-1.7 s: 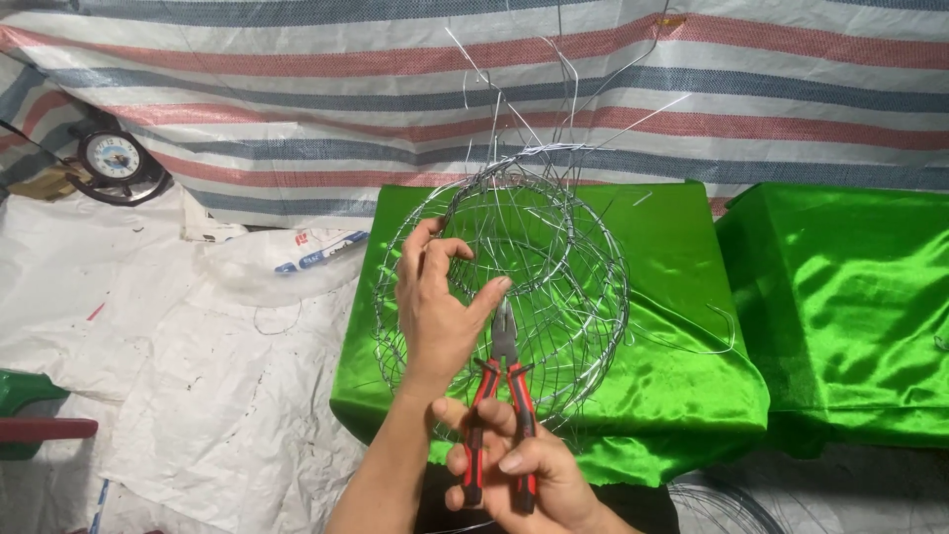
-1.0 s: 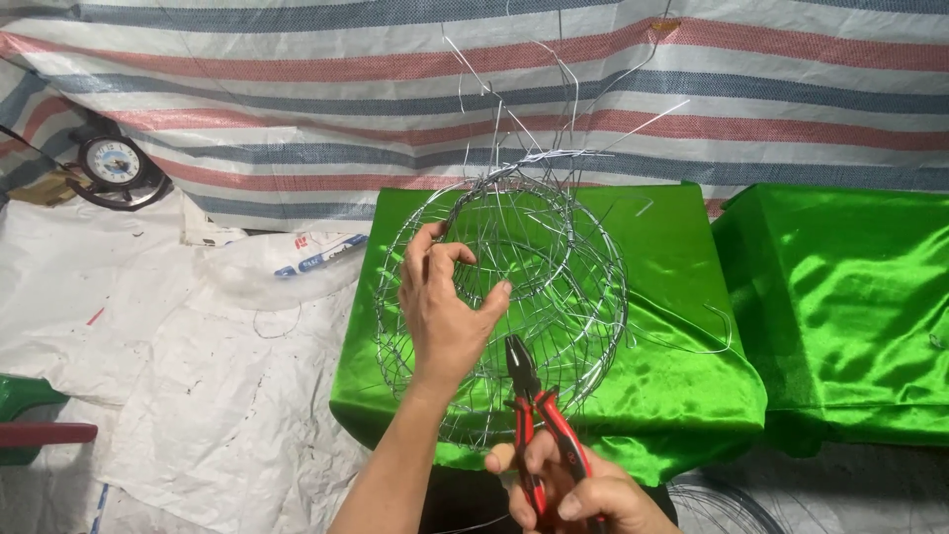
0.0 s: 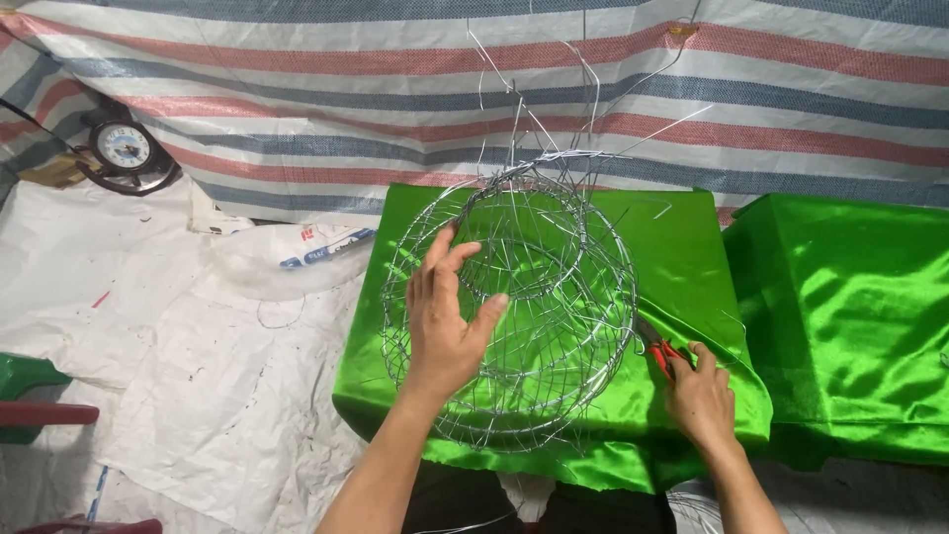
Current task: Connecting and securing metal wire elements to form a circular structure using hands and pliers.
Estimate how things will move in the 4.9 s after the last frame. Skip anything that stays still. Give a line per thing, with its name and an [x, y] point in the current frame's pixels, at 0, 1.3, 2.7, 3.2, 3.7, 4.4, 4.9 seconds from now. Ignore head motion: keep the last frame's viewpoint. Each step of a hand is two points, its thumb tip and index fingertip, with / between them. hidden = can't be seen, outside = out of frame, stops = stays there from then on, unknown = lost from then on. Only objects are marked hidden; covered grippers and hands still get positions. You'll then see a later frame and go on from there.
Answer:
left hand: [500, 295]/[471, 247] [506, 279]/[472, 251] [512, 284]/[464, 239] [510, 282]/[463, 238] [519, 283]/[466, 239] [536, 278]/[463, 239] [540, 279]/[465, 241]
right hand: [669, 386]/[671, 360] [522, 334]/[521, 307] [530, 351]/[531, 330] [532, 330]/[521, 316] [528, 340]/[527, 323] [539, 336]/[536, 313] [532, 327]/[528, 308]

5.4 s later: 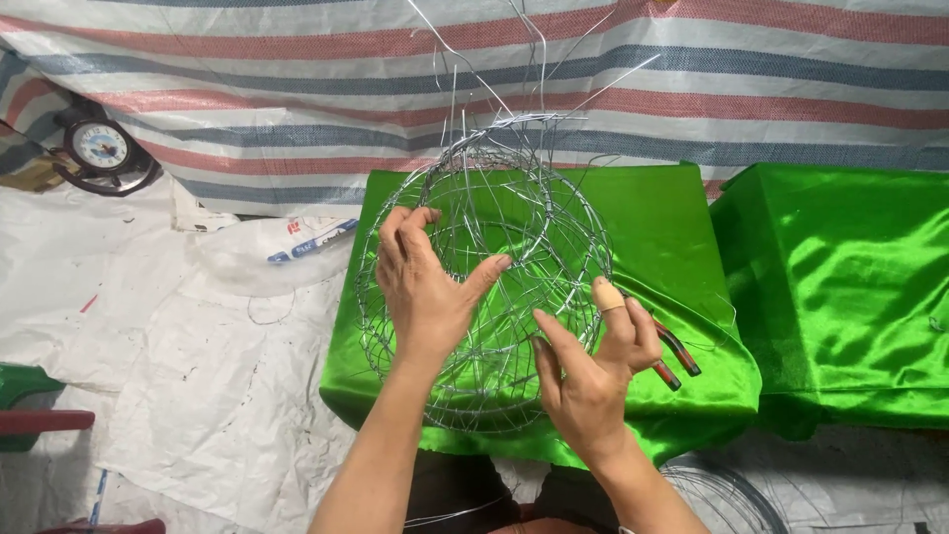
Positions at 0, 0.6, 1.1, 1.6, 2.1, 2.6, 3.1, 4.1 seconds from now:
red and black pliers: [663, 340] [663, 340] [663, 340] [663, 340] [663, 340] [648, 329] [650, 334] [586, 274]
round wire basket frame: [485, 279] [484, 283] [488, 285] [485, 276] [488, 275] [488, 265] [478, 267] [453, 278]
left hand: [503, 256]/[433, 221] [512, 263]/[432, 220] [474, 275]/[448, 257] [485, 265]/[501, 253] [514, 272]/[482, 294] [494, 270]/[507, 274] [473, 264]/[490, 269] [476, 261]/[485, 265]
right hand: [538, 330]/[539, 312] [512, 314]/[511, 292] [511, 321]/[511, 292] [505, 328]/[517, 295] [503, 348]/[519, 310] [643, 369]/[659, 358] [656, 367]/[671, 369] [606, 305]/[597, 242]

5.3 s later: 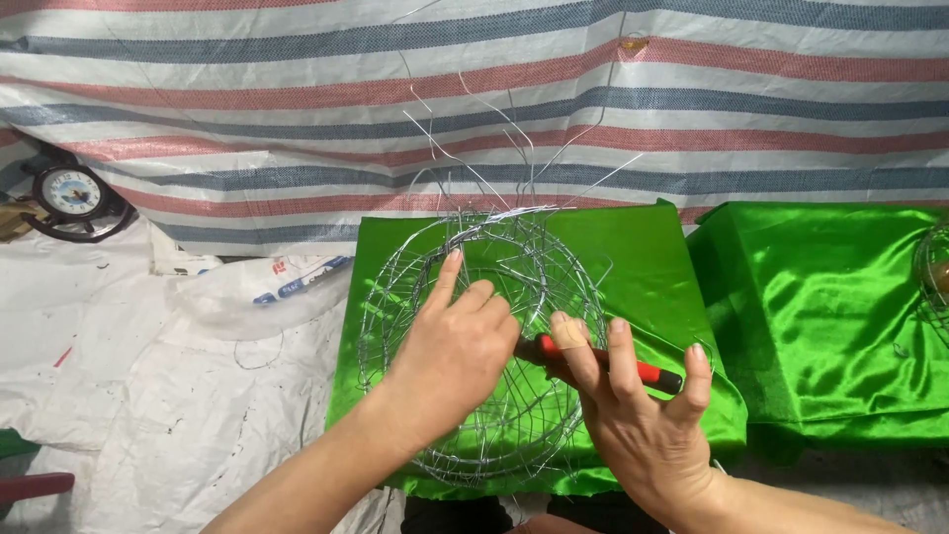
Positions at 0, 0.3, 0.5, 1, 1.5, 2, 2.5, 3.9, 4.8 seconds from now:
red and black pliers: [578, 360] [579, 372] [580, 371] [577, 373] [593, 386] [591, 394] [604, 395] [640, 331] [576, 368]
left hand: [494, 338]/[506, 338] [494, 331]/[500, 341] [491, 331]/[496, 345] [489, 330]/[495, 344] [483, 317]/[488, 340] [485, 318]/[489, 340] [481, 318]/[488, 345] [484, 341]/[504, 345] [488, 345]/[495, 350]
right hand: [593, 357]/[574, 313] [585, 366]/[597, 338] [603, 365]/[601, 342] [587, 359]/[606, 350] [632, 371]/[629, 370] [635, 385]/[634, 379] [656, 395]/[624, 369] [684, 346]/[657, 335] [586, 369]/[574, 321]

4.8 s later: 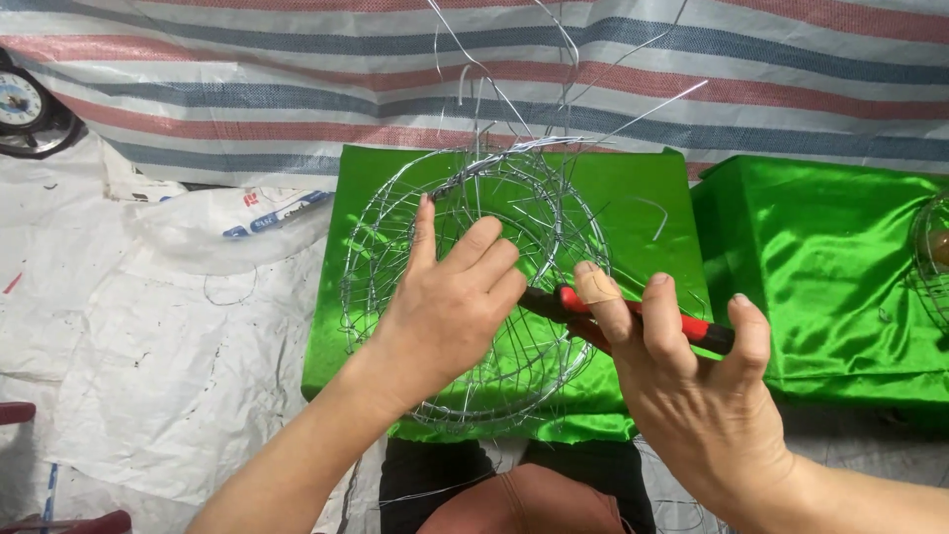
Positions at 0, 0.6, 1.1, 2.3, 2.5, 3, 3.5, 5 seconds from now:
red and black pliers: [596, 314] [661, 307] [679, 310] [662, 290] [675, 279] [695, 257] [656, 296] [598, 384]
round wire basket frame: [476, 286] [499, 280] [495, 276] [502, 274] [502, 273] [496, 275] [486, 285] [484, 311]
left hand: [495, 285]/[502, 292] [499, 281]/[501, 289] [496, 273]/[500, 279] [523, 281]/[507, 280] [521, 285]/[507, 282] [512, 280]/[501, 283] [501, 283]/[521, 274] [528, 296]/[515, 273]
right hand: [603, 317]/[597, 263] [608, 307]/[624, 286] [654, 334]/[630, 285] [623, 320]/[608, 280] [634, 326]/[621, 286] [607, 290]/[614, 263] [647, 298]/[570, 231] [691, 301]/[656, 256]

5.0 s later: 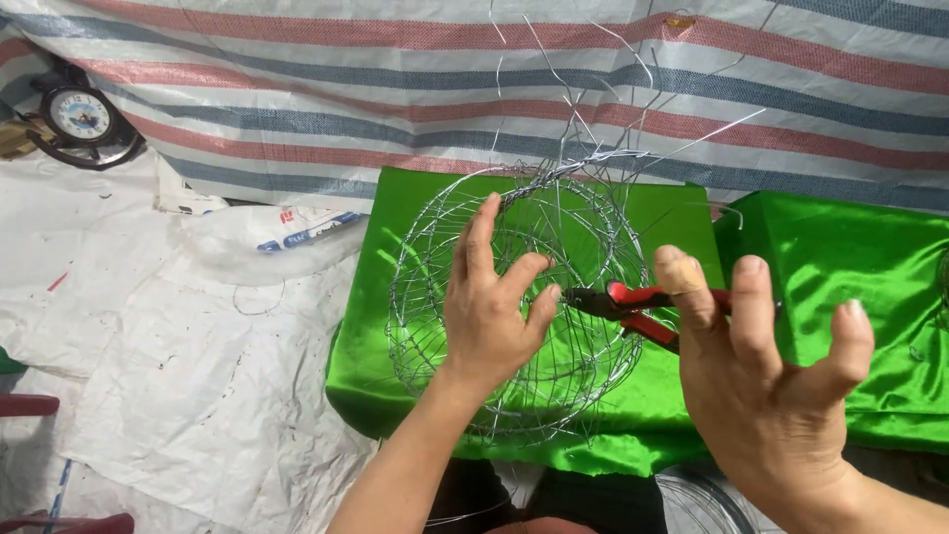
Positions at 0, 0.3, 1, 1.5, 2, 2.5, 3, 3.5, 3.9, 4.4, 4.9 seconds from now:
red and black pliers: [641, 309] [670, 341] [680, 339] [707, 344] stops
round wire basket frame: [517, 300] [522, 300] [539, 295] [546, 283] [537, 292] [537, 294] [542, 294] [542, 304] [548, 302] stops
left hand: [561, 285]/[547, 268] [562, 279]/[541, 270] [546, 261]/[539, 256] [528, 259]/[531, 261] [515, 275]/[507, 254] [577, 274]/[557, 253] [576, 258]/[587, 224] [604, 239]/[578, 248] [641, 315]/[608, 303] [657, 262]/[671, 261] [605, 248]/[624, 201]
right hand: [717, 293]/[685, 244] [693, 363]/[718, 327] [652, 383]/[674, 354] [658, 371]/[659, 338] [603, 375]/[578, 335] [618, 393]/[573, 348] [652, 326]/[617, 301] [638, 170]/[632, 158] [639, 141]/[630, 152] [627, 145]/[615, 149] [615, 150]/[609, 164]

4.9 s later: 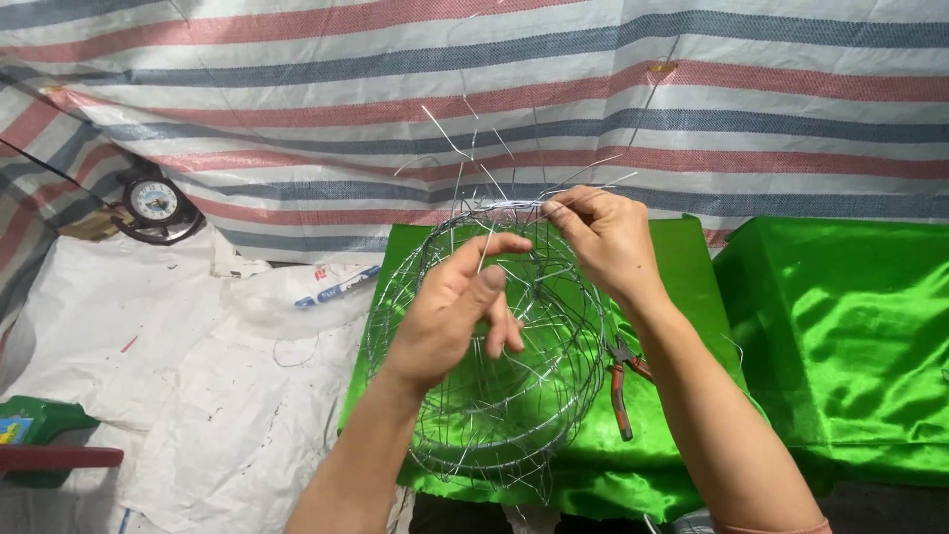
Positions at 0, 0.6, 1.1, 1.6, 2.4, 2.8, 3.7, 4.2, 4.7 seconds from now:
round wire basket frame: [489, 340] [491, 332] [457, 336] [448, 318] [456, 319] [470, 323] [477, 328] [470, 332] [443, 336]
left hand: [506, 288]/[534, 245] [423, 343]/[422, 355] [464, 335]/[527, 317] [425, 335]/[427, 291] [510, 353]/[520, 335] [496, 285]/[484, 288] [463, 219]/[464, 214] [463, 223]/[468, 219] [444, 236]/[431, 195]
right hand: [546, 200]/[544, 211] [564, 196]/[560, 205] [523, 331]/[527, 334] [479, 342]/[485, 316] [526, 347]/[525, 351] [496, 341]/[508, 344] [485, 330]/[499, 337] [489, 303]/[485, 294] [481, 294]/[477, 277]

